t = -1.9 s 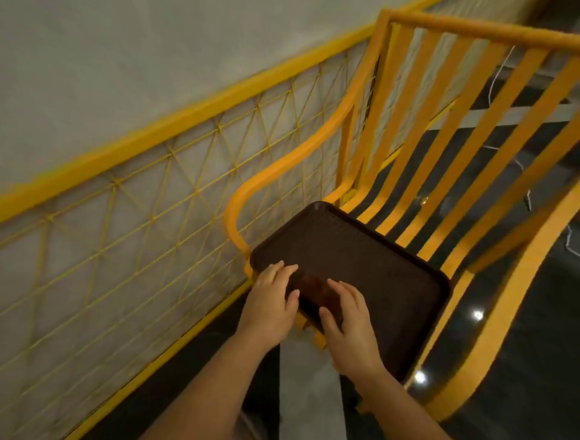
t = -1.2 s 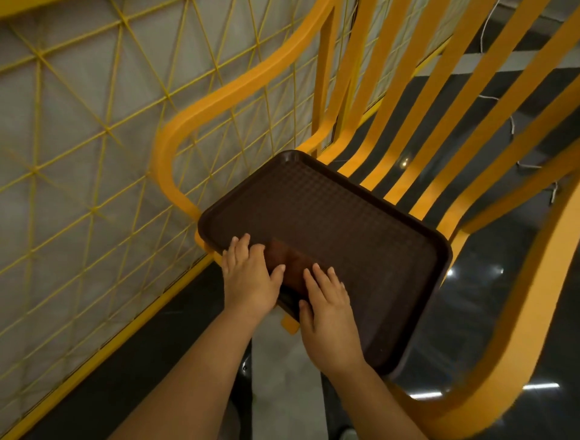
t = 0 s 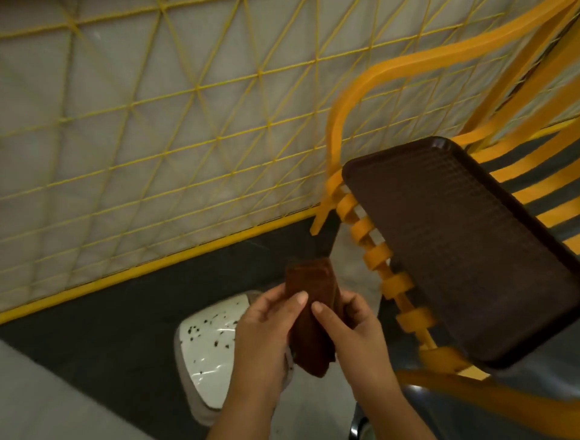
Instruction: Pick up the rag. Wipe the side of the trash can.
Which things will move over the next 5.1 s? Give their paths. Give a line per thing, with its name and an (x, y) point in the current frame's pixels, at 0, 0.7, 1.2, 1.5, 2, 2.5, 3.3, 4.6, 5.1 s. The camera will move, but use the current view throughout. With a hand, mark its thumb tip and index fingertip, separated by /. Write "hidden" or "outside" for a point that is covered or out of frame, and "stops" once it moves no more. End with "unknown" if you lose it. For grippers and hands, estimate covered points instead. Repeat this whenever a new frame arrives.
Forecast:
dark brown rag: (311, 315) (291, 394) (275, 424) (278, 409) (321, 388) (311, 381) (288, 396) (295, 376) (282, 415)
small beige trash can with stained white swing lid: (227, 354) (227, 354) (232, 358) (227, 369) (239, 365) (236, 363) (235, 358) (238, 356) (238, 354)
left hand: (305, 299)/(297, 284) (184, 415)/(189, 412) (188, 395)/(200, 397) (200, 417)/(207, 412) (256, 416)/(254, 409) (259, 419)/(259, 412) (257, 415)/(252, 405) (255, 410)/(246, 404) (256, 413)/(253, 405)
right hand: (315, 304)/(318, 294) (290, 375)/(293, 355) (275, 401)/(273, 387) (279, 386)/(279, 377) (316, 374)/(320, 351) (305, 364)/(309, 352) (290, 385)/(282, 370) (297, 366)/(290, 352) (286, 404)/(277, 389)

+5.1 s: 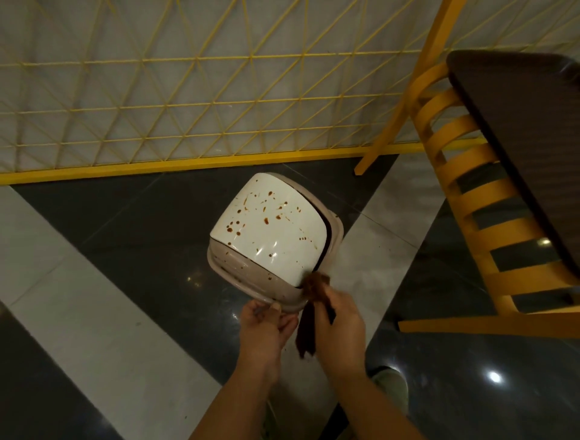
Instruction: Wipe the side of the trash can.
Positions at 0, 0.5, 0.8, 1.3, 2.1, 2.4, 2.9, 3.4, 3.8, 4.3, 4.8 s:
dark brown rag: (311, 309) (326, 309) (330, 302) (324, 304) (321, 320) (281, 317) (299, 307) (317, 318) (321, 292) (294, 295) (309, 292)
small beige trash can with stained white swing lid: (274, 239) (275, 241) (275, 242) (267, 250) (265, 251) (266, 249) (262, 246) (263, 252) (264, 255) (260, 254) (260, 252)
left hand: (280, 303)/(278, 296) (293, 307)/(288, 302) (241, 288)/(234, 279) (253, 309)/(254, 297) (267, 309)/(256, 294) (262, 309)/(259, 295) (262, 303)/(253, 294) (269, 319)/(266, 309) (263, 295)/(220, 276) (250, 284)/(212, 267) (247, 281)/(206, 268)
right hand: (316, 300)/(310, 283) (330, 298)/(323, 283) (335, 291)/(329, 270) (327, 292)/(326, 275) (325, 305)/(318, 296) (288, 328)/(279, 307) (308, 319)/(299, 301) (323, 303)/(314, 287) (330, 274)/(330, 259) (295, 289)/(295, 263) (316, 279)/(316, 262)

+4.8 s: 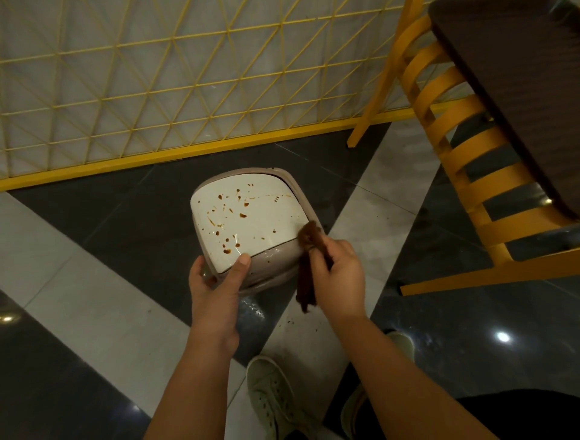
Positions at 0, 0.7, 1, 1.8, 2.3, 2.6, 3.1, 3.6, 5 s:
dark brown rag: (307, 261) (280, 275) (303, 261) (278, 279) (326, 262) (305, 284) (298, 278) (314, 265) (267, 289)
small beige trash can with stained white swing lid: (255, 227) (255, 227) (254, 226) (256, 223) (255, 225) (252, 224) (251, 225) (249, 224) (236, 220)
left hand: (244, 254)/(204, 248) (248, 256)/(197, 248) (248, 254)/(199, 253) (262, 251)/(205, 266) (261, 251)/(208, 264) (261, 249)/(227, 260) (264, 248)/(234, 261) (259, 245)/(230, 261) (254, 243)/(245, 258)
right hand: (312, 248)/(311, 232) (283, 264)/(279, 243) (309, 249)/(308, 233) (281, 275)/(277, 258) (329, 248)/(325, 235) (306, 273)/(296, 258) (302, 273)/(290, 260) (316, 258)/(306, 245) (271, 277)/(266, 258)

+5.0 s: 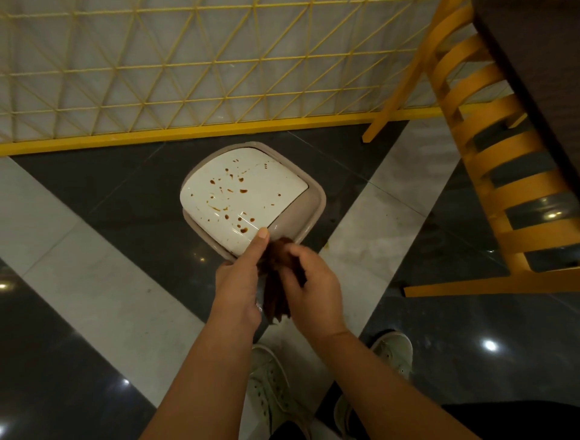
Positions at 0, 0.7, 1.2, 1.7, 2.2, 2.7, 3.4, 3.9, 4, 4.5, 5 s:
dark brown rag: (277, 278) (292, 251) (314, 255) (291, 273) (288, 282) (306, 281) (266, 276) (270, 277) (287, 268) (294, 264) (314, 269)
small beige trash can with stained white swing lid: (251, 204) (251, 200) (238, 208) (231, 210) (230, 211) (227, 212) (228, 212) (226, 211) (224, 211) (230, 213) (237, 220)
left hand: (268, 230)/(255, 245) (273, 222)/(252, 237) (278, 246)/(277, 249) (256, 268)/(259, 261) (258, 268)/(257, 261) (256, 268)/(253, 261) (253, 266)/(245, 259) (252, 269)/(244, 261) (255, 268)/(249, 260) (265, 264)/(262, 259) (214, 294)/(215, 285)
right hand: (282, 266)/(279, 246) (299, 242)/(298, 224) (316, 234)/(315, 220) (293, 253)/(290, 242) (292, 263)/(284, 251) (311, 260)/(306, 248) (272, 273)/(260, 261) (275, 274)/(265, 263) (291, 255)/(285, 242) (298, 245)/(293, 232) (310, 240)/(310, 235)

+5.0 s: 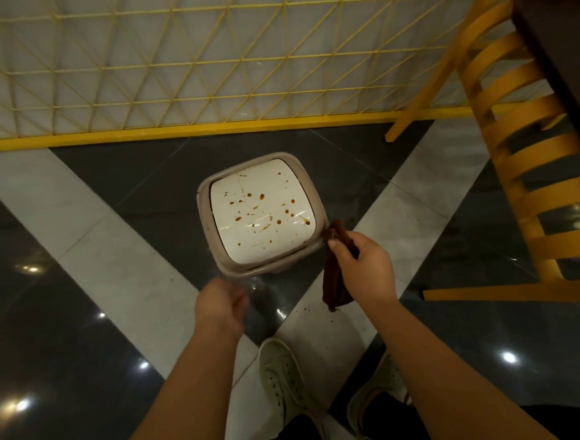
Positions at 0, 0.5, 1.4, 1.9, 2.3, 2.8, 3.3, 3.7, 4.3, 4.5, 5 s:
dark brown rag: (336, 266) (316, 271) (334, 255) (325, 260) (318, 264) (317, 262) (332, 242) (335, 246) (298, 273) (327, 252) (345, 261)
small beige trash can with stained white swing lid: (262, 214) (268, 207) (272, 205) (274, 203) (275, 203) (275, 203) (277, 201) (281, 200) stops
left hand: (238, 285)/(239, 276) (243, 261)/(236, 252) (246, 258)/(241, 248) (248, 258)/(244, 248) (250, 260)/(245, 249) (251, 256)/(246, 246) (254, 256)/(249, 245) (266, 261)/(260, 251) (269, 258)/(262, 250) stops
right hand: (333, 237)/(332, 232) (315, 244)/(315, 239) (336, 238)/(335, 227) (327, 243)/(326, 229) (322, 246)/(325, 231) (325, 240)/(326, 230) (343, 228)/(346, 215) (340, 229)/(342, 214) (297, 263)/(292, 250) (331, 235)/(328, 222) (348, 240)/(346, 227)

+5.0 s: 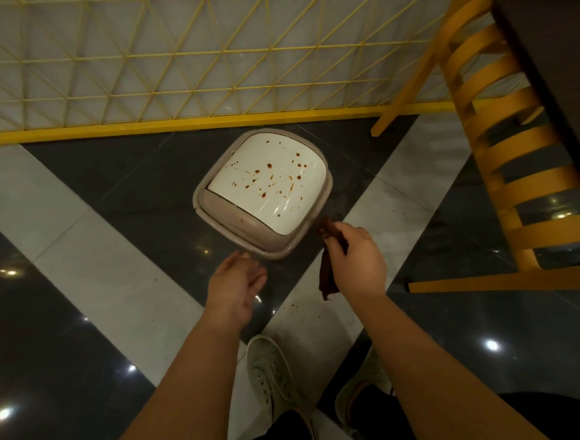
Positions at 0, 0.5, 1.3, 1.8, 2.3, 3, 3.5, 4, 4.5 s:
dark brown rag: (329, 256) (306, 274) (324, 264) (329, 259) (318, 238) (309, 252) (313, 243) (318, 248) (301, 259)
left hand: (256, 257)/(248, 250) (267, 253)/(262, 247) (264, 261)/(260, 254) (264, 258)/(259, 252) (264, 259)/(259, 252) (263, 255)/(258, 248) (262, 255)/(259, 249) (266, 269)/(264, 267) (247, 256)/(244, 251)
right hand: (332, 235)/(330, 221) (312, 254)/(311, 239) (325, 245)/(319, 233) (333, 240)/(326, 230) (327, 223)/(329, 208) (312, 237)/(308, 223) (317, 229)/(312, 215) (322, 229)/(318, 217) (300, 241)/(297, 233)

